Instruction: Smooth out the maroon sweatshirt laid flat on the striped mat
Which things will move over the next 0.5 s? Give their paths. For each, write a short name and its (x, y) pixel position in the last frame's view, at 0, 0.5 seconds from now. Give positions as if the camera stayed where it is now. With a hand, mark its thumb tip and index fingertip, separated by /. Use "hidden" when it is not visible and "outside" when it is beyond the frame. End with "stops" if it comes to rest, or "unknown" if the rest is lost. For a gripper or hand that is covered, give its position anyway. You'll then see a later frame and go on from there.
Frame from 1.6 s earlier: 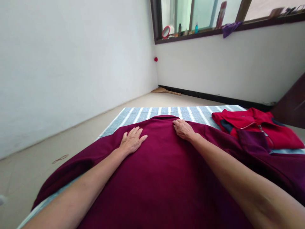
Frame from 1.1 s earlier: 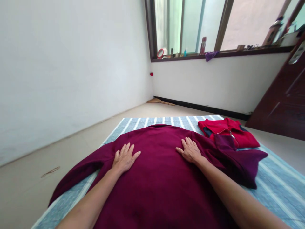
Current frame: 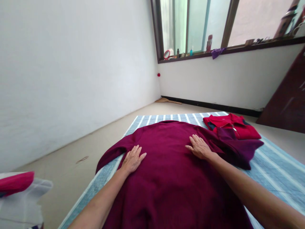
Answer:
right hand: (186, 147)/(190, 138) (192, 162)/(196, 151)

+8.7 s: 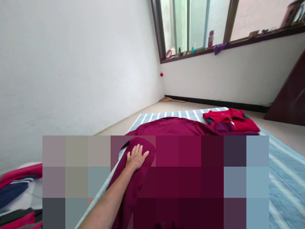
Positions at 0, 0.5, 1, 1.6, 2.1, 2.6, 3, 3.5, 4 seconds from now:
maroon sweatshirt: (171, 163) (169, 162) (169, 157) (169, 157) (169, 158) stops
left hand: (147, 151)/(141, 146) (183, 150)/(178, 143) unknown

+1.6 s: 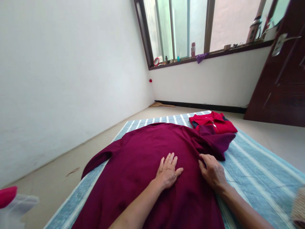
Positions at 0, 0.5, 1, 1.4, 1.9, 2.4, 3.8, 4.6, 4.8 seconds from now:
right hand: (201, 160)/(198, 158) (201, 162)/(199, 158) (201, 163)/(202, 167) (203, 172)/(205, 172) (204, 168)/(208, 168) (198, 163)/(194, 162) (189, 166)/(181, 168) (196, 172)/(193, 165) (198, 165)/(197, 164)

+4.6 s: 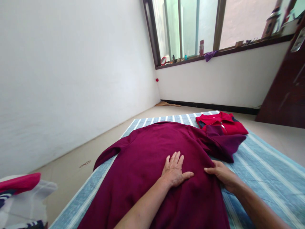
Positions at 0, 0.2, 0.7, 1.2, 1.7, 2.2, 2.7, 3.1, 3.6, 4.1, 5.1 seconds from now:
right hand: (202, 171)/(199, 164) (204, 165)/(203, 164) (205, 160)/(207, 167) (207, 161)/(210, 168) (207, 162)/(209, 168) (207, 164)/(205, 165) (207, 163)/(204, 165) (207, 163)/(204, 165) (207, 163)/(205, 165) (207, 163)/(205, 165) (206, 158)/(209, 165)

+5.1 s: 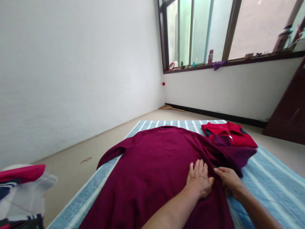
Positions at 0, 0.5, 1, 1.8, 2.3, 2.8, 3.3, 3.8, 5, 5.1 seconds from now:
right hand: (213, 168)/(216, 175) (207, 162)/(211, 169) (208, 162)/(206, 165) (205, 162)/(204, 160) (206, 162)/(203, 161) (211, 159)/(208, 159) (205, 162)/(203, 163) (209, 164)/(208, 167) (206, 159)/(208, 164) (206, 160)/(208, 164)

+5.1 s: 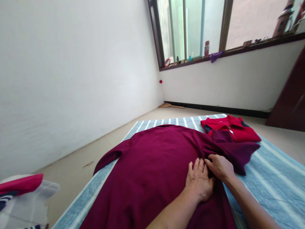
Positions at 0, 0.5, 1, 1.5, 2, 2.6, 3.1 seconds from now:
maroon sweatshirt: (164, 170) (163, 169) (162, 165) (162, 162) stops
left hand: (214, 176)/(208, 162) (216, 177)/(208, 163) (212, 172)/(207, 164) (206, 162)/(205, 154) (208, 162)/(205, 153) (216, 164)/(210, 153) (216, 165)/(214, 156)
right hand: (206, 159)/(209, 163) (215, 158)/(214, 160) (216, 157)/(214, 159) (216, 153)/(214, 145) (217, 147)/(213, 147) (215, 150)/(215, 146) (213, 151)/(215, 146)

